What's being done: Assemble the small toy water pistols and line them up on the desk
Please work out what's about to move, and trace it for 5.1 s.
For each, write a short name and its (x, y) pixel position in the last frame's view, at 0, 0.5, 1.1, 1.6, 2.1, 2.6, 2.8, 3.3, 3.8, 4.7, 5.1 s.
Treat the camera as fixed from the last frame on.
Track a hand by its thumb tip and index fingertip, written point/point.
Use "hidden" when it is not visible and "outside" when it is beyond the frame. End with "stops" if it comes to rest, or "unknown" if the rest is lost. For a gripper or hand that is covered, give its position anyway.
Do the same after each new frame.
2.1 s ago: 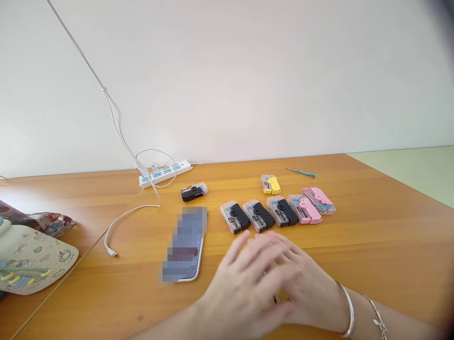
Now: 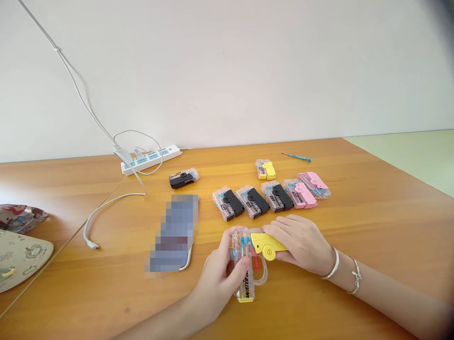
clear water pistol body: (243, 262) (249, 259) (246, 267) (244, 276) stops
yellow pistol cover: (270, 245) (277, 239) (275, 240) (265, 244) (263, 254) (252, 227) (246, 222) (243, 227) (234, 222) (238, 222) (242, 224)
round yellow cap: (269, 252) (278, 249) (277, 250) (265, 257) (265, 269) (259, 239) (254, 231) (249, 236) (252, 231) (256, 224) (267, 234)
left hand: (249, 254)/(248, 236) (249, 255)/(250, 234) (248, 259)/(247, 256) (244, 255)/(250, 227) (257, 264)/(254, 265) (255, 238)/(258, 247) (251, 233)/(259, 241) (248, 230)/(259, 246) (238, 226)/(246, 242) (241, 227)/(248, 239) (247, 229)/(255, 239)
right hand: (268, 257)/(264, 235) (278, 243)/(268, 226) (272, 239)/(269, 230) (263, 245)/(261, 233) (265, 253)/(273, 256) (273, 227)/(264, 232) (260, 236)/(256, 231) (250, 236)/(256, 237) (239, 233)/(241, 229) (265, 221)/(260, 229) (274, 233)/(274, 241)

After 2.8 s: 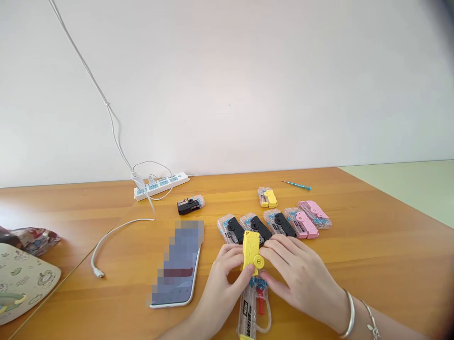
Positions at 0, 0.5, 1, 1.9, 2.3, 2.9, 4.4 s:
yellow pistol cover: (251, 251) (248, 257) (239, 251) (243, 251) (247, 253) (251, 261) (248, 281)
round yellow cap: (258, 262) (253, 265) (255, 262) (259, 257) (274, 266) hidden hidden
left hand: (256, 263)/(264, 273) (253, 260)/(264, 278) (243, 255)/(251, 273) (246, 257)/(253, 270) (252, 258)/(260, 271) (253, 270)/(264, 268) (251, 271)/(259, 287)
right hand: (264, 266)/(260, 261) (255, 266)/(261, 268) (244, 263)/(246, 260) (269, 251)/(264, 259) (279, 265)/(280, 274) (261, 254)/(251, 257) (261, 273)/(260, 278)

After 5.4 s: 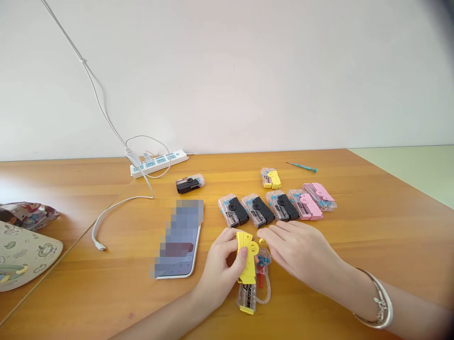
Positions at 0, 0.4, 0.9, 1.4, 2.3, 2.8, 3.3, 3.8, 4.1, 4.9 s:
yellow pistol cover: (247, 257) (248, 254) (248, 255) (248, 259) (250, 261) (250, 237) (247, 231) (259, 240) (258, 239) (253, 232)
round yellow cap: hidden (273, 246) (273, 246) (273, 246) (273, 246) (273, 246) (273, 246) (279, 242) (281, 240) (256, 249)
round yellow cap: (262, 242) (278, 240) (278, 244) (254, 250) (257, 253) (257, 247) (251, 243) hidden hidden hidden
left hand: (249, 243)/(258, 264) (248, 244)/(259, 263) (249, 244)/(261, 262) (250, 244)/(254, 263) (255, 251)/(256, 269) (250, 249)/(261, 236) (250, 242)/(259, 244) (254, 248)/(259, 258) (253, 249)/(252, 259) (250, 245)/(248, 258)
right hand: (272, 237)/(268, 247) (283, 237)/(285, 245) (278, 244)/(275, 248) (254, 248)/(254, 250) (256, 251)/(265, 262) (264, 246)/(261, 248) (267, 240)/(257, 246) (279, 237)/(282, 245) (290, 240)/(280, 242) (258, 251)/(264, 251)

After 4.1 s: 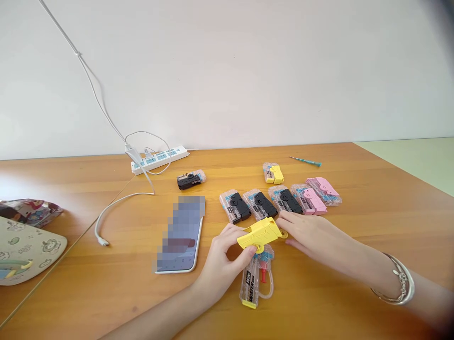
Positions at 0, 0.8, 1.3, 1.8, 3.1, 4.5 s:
clear water pistol body: (253, 278) (253, 278) (253, 278) (253, 278) (253, 278) (244, 256)
yellow pistol cover: (260, 234) (255, 228) (254, 227) (255, 230) (264, 239) (275, 260)
round yellow cap: (284, 235) (259, 244) (258, 245) (258, 245) (265, 256) (265, 270)
left hand: (255, 245)/(255, 254) (252, 240)/(251, 254) (252, 239)/(249, 257) (255, 246)/(253, 259) (257, 254)/(257, 261) (251, 249)/(250, 235)
right hand: (293, 235)/(283, 237) (260, 246)/(266, 246) (259, 243)/(266, 242) (259, 244)/(262, 244) (264, 245)/(263, 230) (274, 271)/(267, 254)

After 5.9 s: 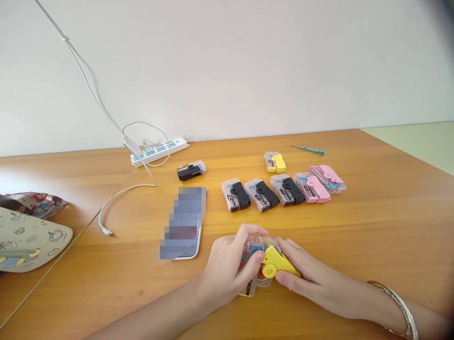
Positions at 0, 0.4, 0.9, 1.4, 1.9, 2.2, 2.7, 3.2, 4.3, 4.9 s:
clear water pistol body: (253, 261) (253, 254) (260, 258) (255, 253) (254, 250) (254, 251) (254, 252) (255, 254) (257, 255) (258, 257)
yellow pistol cover: (280, 264) (278, 259) (284, 249) (282, 241) (281, 247) (280, 251) (279, 251) (278, 255) (282, 244) (280, 246)
round yellow cap: (270, 270) (267, 263) (280, 258) (280, 249) (271, 253) (271, 257) (271, 257) (272, 262) (282, 253) (281, 255)
left hand: (261, 250)/(265, 238) (258, 239)/(260, 231) (273, 262)/(268, 231) (263, 245)/(263, 226) (260, 243)/(259, 224) (260, 244)/(259, 225) (258, 242)/(257, 226) (259, 242)/(260, 229) (262, 249)/(262, 226) (262, 253)/(264, 229)
right hand: (274, 273)/(267, 272) (270, 272)/(261, 255) (289, 251)/(275, 239) (286, 242)/(273, 233) (277, 258)/(272, 251) (277, 258)/(275, 261) (276, 257)/(272, 262) (277, 258)/(268, 263) (292, 249)/(277, 238) (284, 242)/(275, 238)

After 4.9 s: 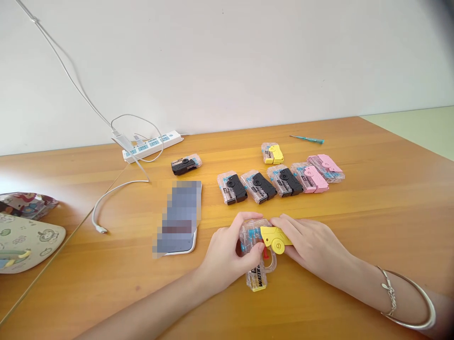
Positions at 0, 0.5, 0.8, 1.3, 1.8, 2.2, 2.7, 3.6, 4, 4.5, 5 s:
clear water pistol body: (255, 249) (254, 251) (252, 248) (250, 244) (250, 245) (250, 245) (251, 244) (259, 241) (261, 250) (256, 228) (252, 226)
yellow pistol cover: (277, 237) (279, 237) (279, 236) (278, 239) (277, 241) (276, 241) (277, 240) (286, 235) (282, 241) (287, 228) (280, 235)
round yellow cap: (278, 246) (277, 246) (276, 245) (269, 245) (268, 248) (267, 248) (268, 246) hidden hidden (276, 239) (270, 238)
left hand: (258, 245)/(261, 221) (263, 248)/(265, 224) (259, 243)/(261, 221) (258, 234)/(258, 216) (255, 234)/(257, 220) (256, 233)/(256, 219) (257, 236)/(255, 218) (257, 240)/(257, 229) (258, 241)/(262, 246) (262, 236)/(256, 227) (262, 234)/(247, 229)
right hand: (282, 233)/(272, 230) (285, 237)/(271, 230) (286, 237)/(273, 228) (273, 251)/(271, 252) (271, 248)/(271, 253) (271, 247)/(278, 255) (272, 246)/(274, 236) (288, 239)/(276, 230) (289, 239)/(278, 244) (284, 234)/(278, 216) (276, 251)/(267, 217)

